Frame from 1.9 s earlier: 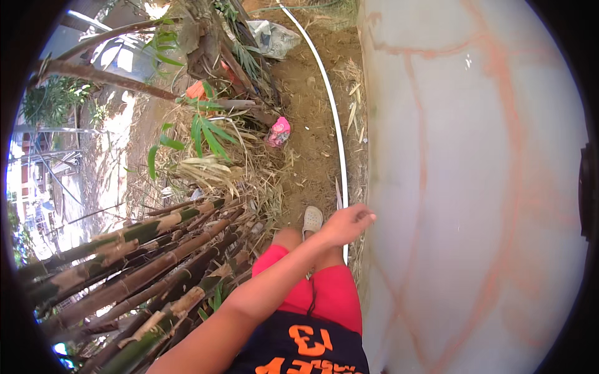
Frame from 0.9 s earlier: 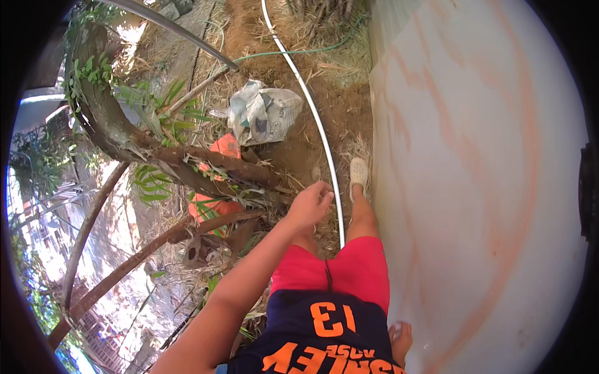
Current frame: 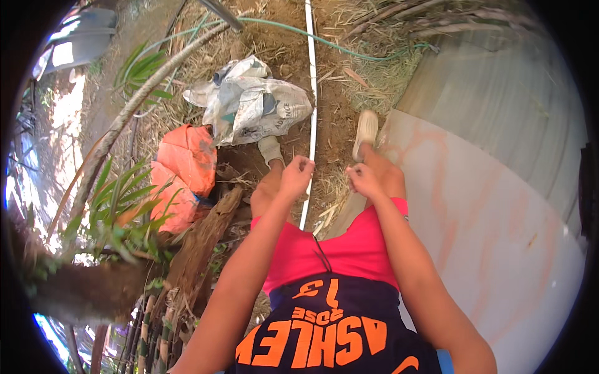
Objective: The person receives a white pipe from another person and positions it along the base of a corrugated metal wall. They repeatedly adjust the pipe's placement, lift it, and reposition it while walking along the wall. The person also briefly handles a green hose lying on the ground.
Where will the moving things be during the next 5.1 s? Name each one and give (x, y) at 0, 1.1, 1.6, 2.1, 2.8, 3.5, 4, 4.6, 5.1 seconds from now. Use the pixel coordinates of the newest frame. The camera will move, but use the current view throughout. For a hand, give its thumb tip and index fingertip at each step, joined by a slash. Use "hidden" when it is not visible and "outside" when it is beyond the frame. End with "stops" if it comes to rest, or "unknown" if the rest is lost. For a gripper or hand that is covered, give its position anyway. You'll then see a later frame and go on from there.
long white pipe: (314, 122) (309, 80) (311, 73) (308, 55) (307, 56) (310, 60) (310, 71) (309, 64) (313, 46)
left hand: (310, 163)/(307, 165) (314, 140)/(308, 142) (314, 134)/(313, 144) (313, 132)/(312, 143) (313, 125)/(315, 139) (322, 141)/(319, 148) (325, 147)/(325, 150) (322, 140)/(320, 145) (325, 139)/(323, 144)
right hand: (348, 169)/(350, 175) (305, 125)/(311, 130) (314, 112)/(311, 128) (314, 105)/(313, 121) (311, 96)/(311, 112) (315, 107)/(313, 124) (313, 110)/(320, 124) (310, 105)/(315, 120) (315, 107)/(312, 124)

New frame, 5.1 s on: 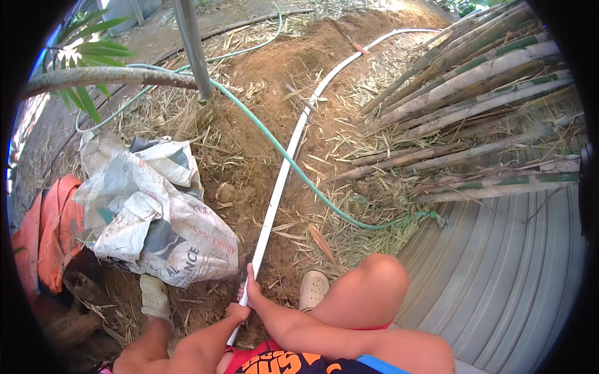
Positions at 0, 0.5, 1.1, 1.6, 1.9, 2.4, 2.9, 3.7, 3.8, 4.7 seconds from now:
long white pipe: (283, 176) (282, 173) (177, 363) stops
right hand: (248, 265)/(235, 286) (252, 256)/(253, 277) (290, 221)/(297, 226) (377, 238)/(384, 247) (372, 265)/(382, 266) (137, 361)/(155, 336) unknown

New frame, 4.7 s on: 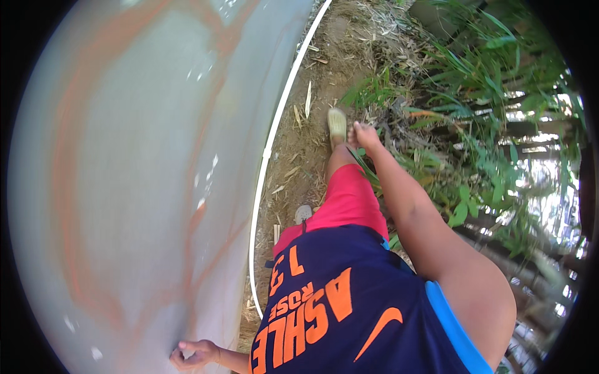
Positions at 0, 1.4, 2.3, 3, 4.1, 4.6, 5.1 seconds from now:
long white pipe: (268, 151) (268, 151) (268, 151) (268, 151) outside outside outside
left hand: (176, 344)/(172, 350) outside outside outside outside/(324, 7) outside/(327, 1) (327, 1)/(329, 9)
right hand: (353, 122)/(351, 130) (413, 34)/(416, 37) outside outside outside outside outside

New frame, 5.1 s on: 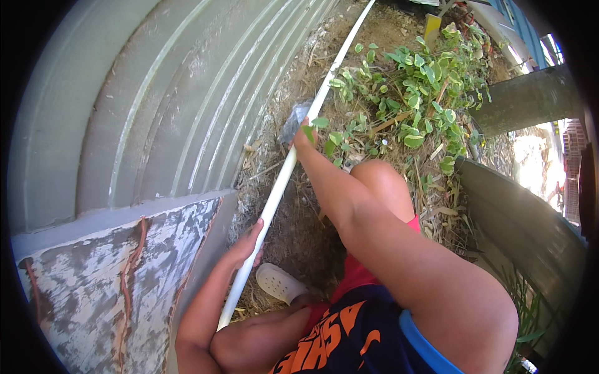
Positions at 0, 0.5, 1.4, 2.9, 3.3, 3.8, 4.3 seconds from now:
long white pipe: (282, 182) (275, 180) (266, 183) (271, 174) (275, 171) (277, 168) (279, 169)
left hand: (262, 220)/(265, 240) (255, 214)/(255, 241) (247, 214)/(247, 241) (247, 212)/(247, 239) (249, 210)/(249, 237) (251, 208)/(250, 234) (253, 207)/(251, 234)
right hand: (308, 117)/(300, 131) (303, 112)/(299, 125) (295, 111)/(294, 126) (289, 114)/(311, 118) (290, 114)/(306, 118) (297, 108)/(302, 121) (299, 109)/(302, 122)

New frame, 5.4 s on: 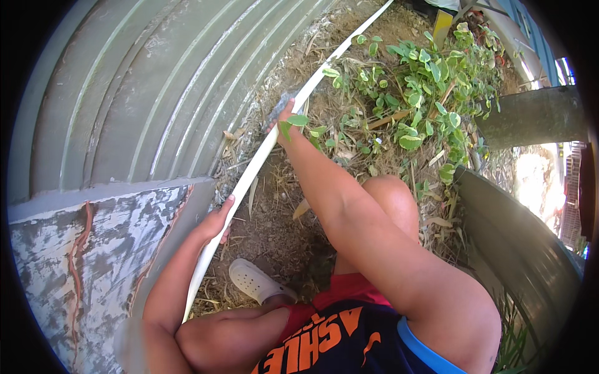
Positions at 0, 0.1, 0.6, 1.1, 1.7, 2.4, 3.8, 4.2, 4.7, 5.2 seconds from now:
long white pipe: (256, 164) (256, 164) (257, 158) (255, 160) (256, 159) (261, 155) (263, 154) (264, 153) (264, 153) (261, 157)

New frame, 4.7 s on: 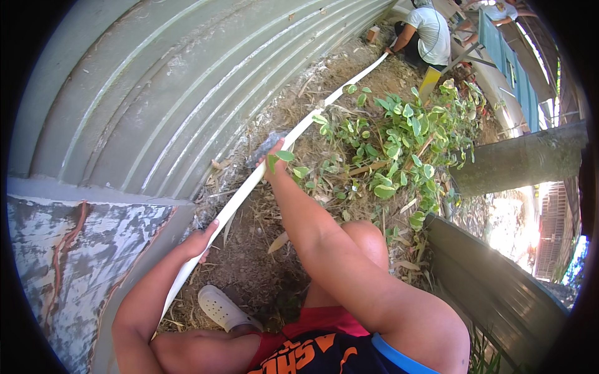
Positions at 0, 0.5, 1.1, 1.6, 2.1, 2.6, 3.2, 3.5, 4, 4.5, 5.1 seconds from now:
long white pipe: (245, 189) (242, 193) (244, 191) (243, 193) (244, 193) (247, 186) (245, 184) (257, 177) (256, 175) (178, 278) (150, 321)
crumpled clear plastic bag: (269, 145) (269, 145) (269, 145) (269, 145) (269, 145) (269, 149) (276, 177) (372, 156) (336, 147) stops
left hand: (216, 222)/(209, 248) (217, 221)/(210, 246) (218, 222)/(209, 249) (219, 222)/(212, 250) (221, 220)/(213, 245) (222, 218)/(215, 242) (220, 218)/(211, 249) (225, 214)/(213, 245) (223, 219)/(213, 248) (179, 262)/(186, 256) (178, 260)/(185, 254)
right hand: (285, 137)/(271, 151) (285, 138)/(272, 150) (284, 137)/(274, 148) (286, 137)/(275, 148) (289, 135)/(278, 145) (283, 147)/(284, 147) (313, 159)/(323, 152) (398, 152)/(408, 151) (380, 139)/(390, 149) (378, 97)/(393, 102) (222, 190)/(224, 175)

